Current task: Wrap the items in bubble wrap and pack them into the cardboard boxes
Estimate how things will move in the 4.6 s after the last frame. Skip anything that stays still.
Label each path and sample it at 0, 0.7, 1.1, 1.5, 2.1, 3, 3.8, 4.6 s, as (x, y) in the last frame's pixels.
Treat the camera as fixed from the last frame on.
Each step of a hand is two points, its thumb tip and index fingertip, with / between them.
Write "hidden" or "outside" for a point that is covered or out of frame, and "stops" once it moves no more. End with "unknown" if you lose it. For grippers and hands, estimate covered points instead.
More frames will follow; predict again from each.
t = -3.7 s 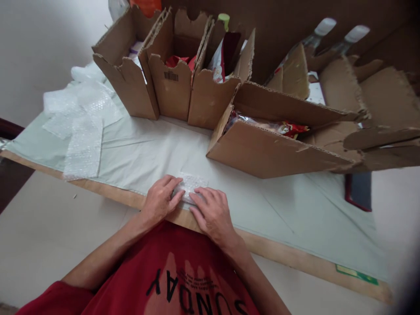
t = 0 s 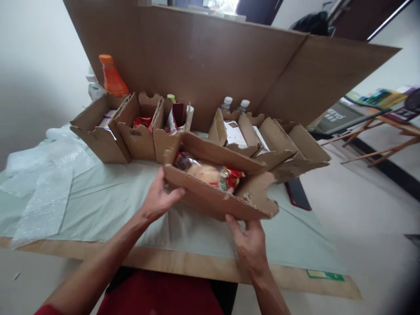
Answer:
cardboard box with packaged bread: (217, 182) (226, 178) (225, 171) (221, 170) (205, 144) (207, 126) stops
cardboard box with white and maroon pouch: (172, 129) (172, 129) (172, 129) (172, 129) (172, 129) (172, 129) (193, 194) (221, 171)
left hand: (185, 182)/(176, 162) (197, 196)/(184, 171) (213, 203)/(201, 177) (215, 213)/(202, 183) (188, 183)/(184, 170) (172, 220)/(180, 211) (139, 208)/(135, 193) (183, 194)/(183, 178)
right hand: (226, 210)/(230, 202) (250, 202)/(246, 189) (235, 201)/(235, 191) (228, 207)/(233, 200) (206, 172)/(206, 177) (202, 172)/(199, 168) (233, 216)/(231, 211) (228, 198)/(232, 191)

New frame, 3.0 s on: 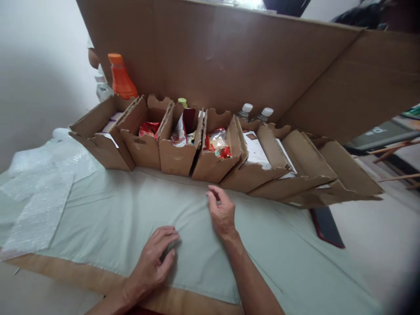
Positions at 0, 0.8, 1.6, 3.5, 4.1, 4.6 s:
cardboard box with white and maroon pouch: (180, 143) (198, 228) (233, 197) stops
bubble wrap sheet: hidden hidden hidden outside (195, 281) (210, 253)
left hand: (171, 247)/(181, 236) (133, 231)/(130, 211) (185, 216)/(187, 195) outside (163, 261)/(158, 263) (175, 237)/(183, 222)
right hand: (210, 191)/(207, 185) (248, 268)/(245, 258) (239, 228)/(243, 217) unknown

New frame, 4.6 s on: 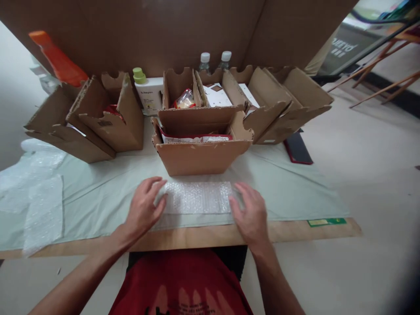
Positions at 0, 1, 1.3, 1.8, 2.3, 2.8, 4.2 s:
bubble wrap sheet: (198, 197) (196, 201) (168, 212) (156, 207) (157, 202) (153, 197) (155, 203)
left hand: (166, 195)/(170, 182) (166, 202)/(166, 201) (142, 188)/(142, 173) (144, 248)/(155, 225) (153, 236)/(156, 220) (148, 220)/(147, 205) (146, 208)/(148, 200)
right hand: (225, 195)/(225, 182) (220, 193)/(221, 194) (188, 225)/(186, 203) (171, 222)/(168, 217) (174, 213)/(169, 212) (171, 223)/(159, 218) (164, 212)/(159, 205)

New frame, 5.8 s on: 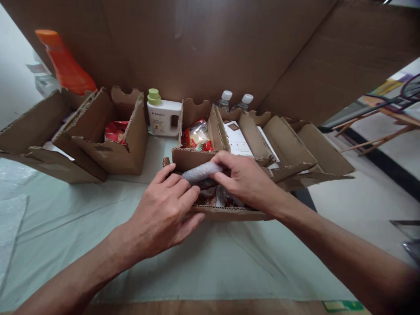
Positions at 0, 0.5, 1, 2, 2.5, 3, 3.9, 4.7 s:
cardboard box with white and maroon pouch: (223, 192) (221, 188) (221, 193) (217, 211) hidden hidden (147, 225) (125, 151)
bubble wrap sheet: (202, 172) (203, 178) (205, 181) (206, 181) (180, 164) (137, 182) (167, 188) (165, 137)
left hand: (201, 208)/(198, 195) (202, 207)/(199, 196) (201, 209)/(197, 197) (188, 220)/(173, 186) (112, 301)/(110, 199) (87, 260)/(93, 215) unknown
right hand: (217, 173)/(212, 172) (218, 173)/(222, 181) (227, 174)/(225, 179) (240, 224)/(236, 200) (261, 265)/(256, 224) (207, 247)/(214, 217) (185, 236)/(188, 214) (174, 209)/(178, 190)

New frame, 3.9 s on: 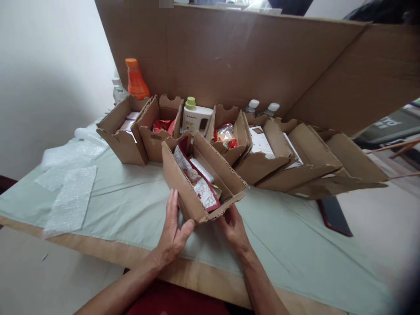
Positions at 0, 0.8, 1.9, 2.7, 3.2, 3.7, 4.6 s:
cardboard box with white and maroon pouch: (200, 179) (194, 133) stops
bubble wrap sheet: (202, 171) (202, 133) stops
cardboard box with red snack bags: (161, 129) (161, 129) (161, 129) (195, 222) (217, 194) (223, 176) (223, 176)
bubble wrap sheet: (71, 199) (71, 199) (71, 199) (71, 199) (71, 199) (71, 199) (179, 245)
right hand: (213, 211)/(214, 198) (201, 194)/(205, 179) (170, 151)/(169, 132) (262, 235)/(264, 208) (227, 224)/(231, 212) (232, 229)/(233, 218) (213, 240)/(203, 222)

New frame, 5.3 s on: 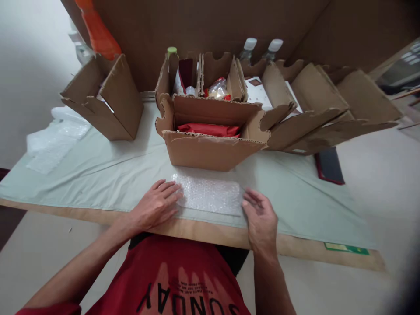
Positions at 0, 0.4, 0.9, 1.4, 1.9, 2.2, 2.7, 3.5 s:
bubble wrap sheet: (208, 194) (208, 194) (204, 195) (183, 204) (157, 186) (151, 183) (152, 178) (154, 186)
left hand: (174, 203)/(180, 196) (191, 211)/(196, 191) (170, 193)/(167, 187) (150, 185)/(149, 188) (140, 173)/(144, 161) (148, 226)/(157, 208) (146, 197)/(148, 184) (144, 202)/(147, 192)
right hand: (245, 198)/(250, 190) (198, 200)/(192, 183) (239, 198)/(239, 187) (207, 213)/(208, 192) (172, 210)/(167, 203) (170, 208)/(167, 205) (168, 191)/(167, 179) (163, 197)/(158, 195)

